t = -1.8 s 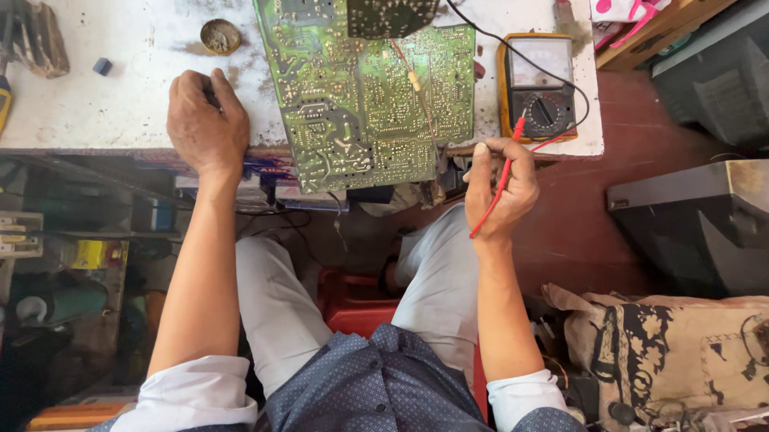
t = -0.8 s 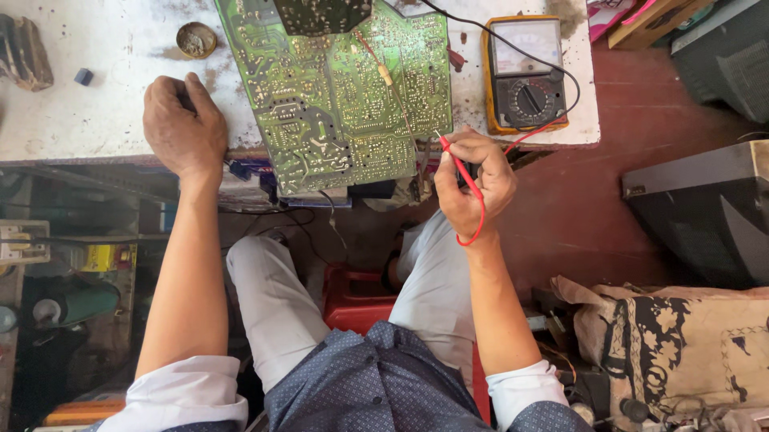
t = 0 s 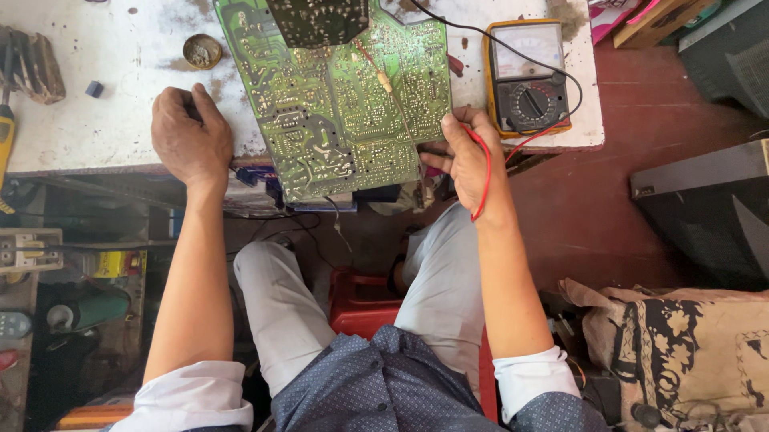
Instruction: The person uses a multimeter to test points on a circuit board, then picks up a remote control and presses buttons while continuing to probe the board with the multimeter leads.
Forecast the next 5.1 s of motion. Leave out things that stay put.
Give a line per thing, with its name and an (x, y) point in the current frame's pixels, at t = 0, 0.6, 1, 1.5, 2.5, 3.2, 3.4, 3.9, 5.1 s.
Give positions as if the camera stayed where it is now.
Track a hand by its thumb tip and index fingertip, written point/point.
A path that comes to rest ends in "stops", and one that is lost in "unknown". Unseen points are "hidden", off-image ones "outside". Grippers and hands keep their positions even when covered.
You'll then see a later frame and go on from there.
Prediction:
red multimeter probe: (470, 132) (481, 144) (481, 147) (474, 170) (444, 169) (437, 169) (436, 167) (442, 168) (441, 172)
left hand: (199, 87)/(193, 109) (199, 87)/(195, 109) (199, 90)/(194, 107) (198, 88)/(196, 108) (198, 90)/(196, 107) (199, 106)/(195, 117) (197, 106)/(195, 116) (199, 91)/(195, 108) (199, 90)/(197, 109)
right hand: (451, 119)/(447, 115) (454, 123)/(442, 117) (460, 128)/(458, 127) (465, 155)/(471, 149) (434, 159)/(443, 161) (427, 162)/(438, 162) (428, 161)/(438, 162) (434, 158)/(443, 158) (435, 162)/(442, 165)

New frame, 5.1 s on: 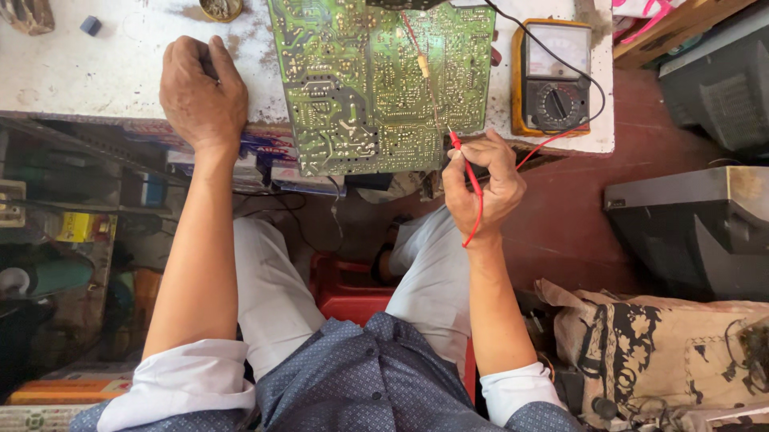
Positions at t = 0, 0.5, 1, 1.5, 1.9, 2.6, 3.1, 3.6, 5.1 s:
red multimeter probe: (465, 162) (463, 161) (463, 160) (468, 147) (468, 142) (467, 139) (472, 138) stops
left hand: (212, 44)/(206, 65) (210, 43)/(204, 64) (209, 44)/(204, 65) (210, 45)/(205, 65) (210, 47)/(204, 67) (206, 61)/(203, 73) (217, 41)/(211, 65) stops
right hand: (459, 151)/(468, 154) (456, 150)/(466, 152) (456, 150)/(466, 153) (460, 137)/(470, 138) (460, 131)/(469, 130) (464, 131)/(466, 129) (467, 130)/(473, 127) stops

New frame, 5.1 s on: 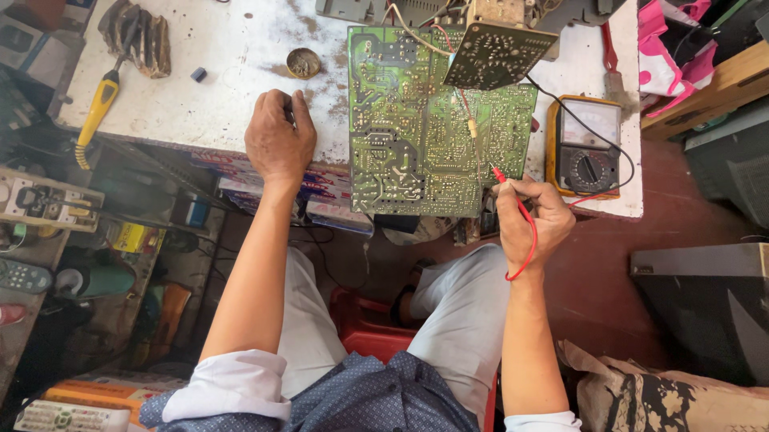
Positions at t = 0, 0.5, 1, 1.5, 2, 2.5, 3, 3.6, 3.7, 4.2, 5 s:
red multimeter probe: (509, 192) (510, 192) (511, 193) (501, 170) (422, 83) (437, 66) (424, 76) (423, 80) (420, 80) (421, 77) (450, 55)
right hand: (506, 185)/(511, 184) (507, 184)/(511, 184) (508, 185)/(511, 184) (490, 163)/(505, 160) (413, 82)/(421, 77) (426, 63)/(432, 56) (415, 76)/(421, 70) (412, 78)/(415, 75) (408, 82)/(413, 75) (409, 80)/(414, 73) (439, 52)/(448, 51)

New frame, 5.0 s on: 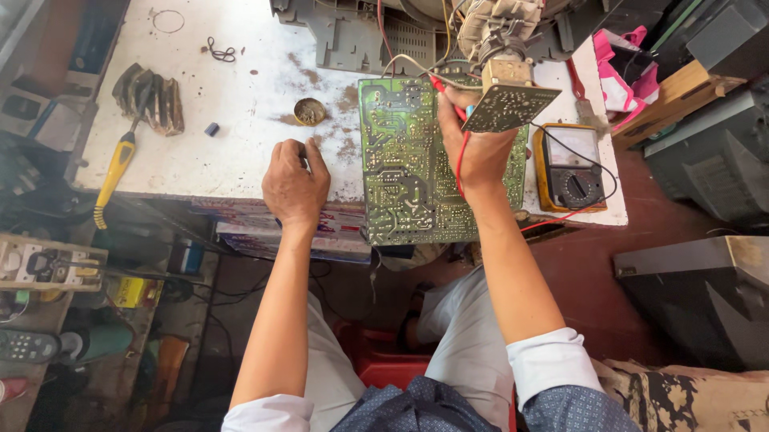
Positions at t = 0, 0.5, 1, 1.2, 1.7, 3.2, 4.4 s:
red multimeter probe: (451, 100) (458, 98) (450, 115) (440, 112) (436, 113) (430, 113) (585, 261)
right hand: (440, 97)/(450, 97) (451, 97)/(460, 94) (441, 113)/(448, 108) (432, 112)/(437, 105) (425, 111)/(428, 106) (421, 111)/(426, 104) (575, 251)/(579, 246)

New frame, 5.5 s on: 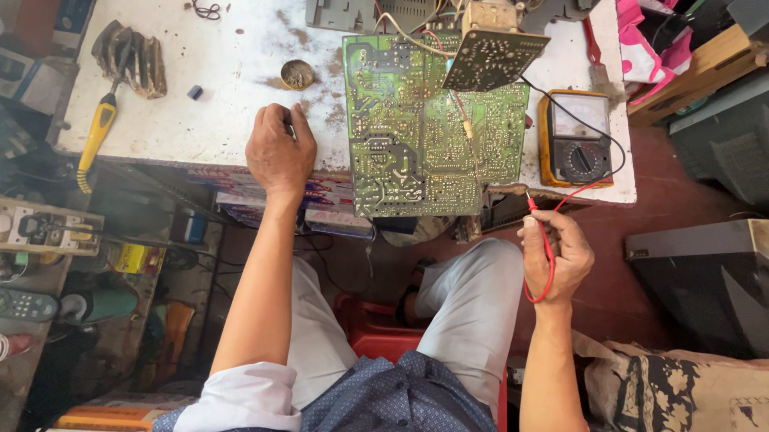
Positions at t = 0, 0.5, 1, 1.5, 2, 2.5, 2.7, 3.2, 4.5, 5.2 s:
red multimeter probe: (540, 226) (538, 234) (506, 182) (517, 148) (520, 144) (518, 140) (519, 139) (504, 127) (562, 216) (527, 238)
right hand: (530, 219)/(537, 212) (529, 227)/(532, 219) (499, 182)/(519, 170) (507, 137)/(527, 139) (513, 125)/(529, 137) (514, 119)/(528, 134) (512, 117)/(527, 132) (494, 113)/(512, 126) (549, 198)/(563, 196) (521, 233)/(533, 228)

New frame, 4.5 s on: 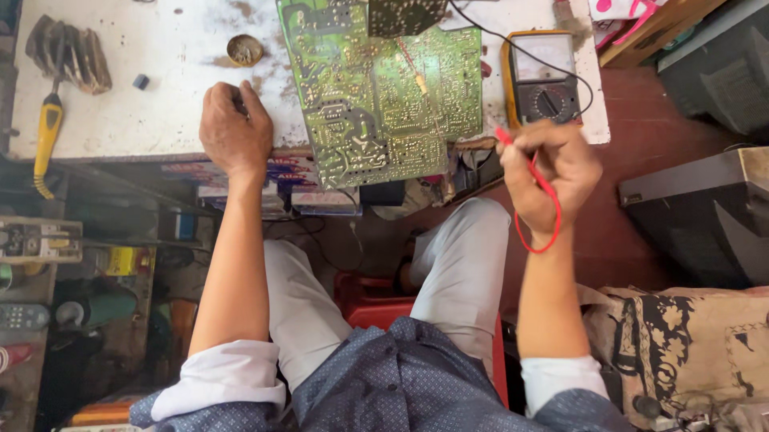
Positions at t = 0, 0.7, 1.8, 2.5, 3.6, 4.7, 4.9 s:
red multimeter probe: (524, 162) (499, 192) (441, 190) (476, 193) (638, 200) (649, 221) (645, 220)
left hand: (244, 83)/(239, 103) (248, 84)/(244, 102) (251, 85)/(247, 103) (248, 85)/(244, 105) (126, 217)/(139, 230) (24, 222)/(45, 209) (23, 222)/(46, 211)
right hand: (509, 145)/(523, 142) (492, 187)/(503, 180) (433, 187)/(443, 181) (473, 189)/(483, 182) (634, 188)/(633, 180) (646, 207)/(638, 199) (642, 207)/(632, 200)

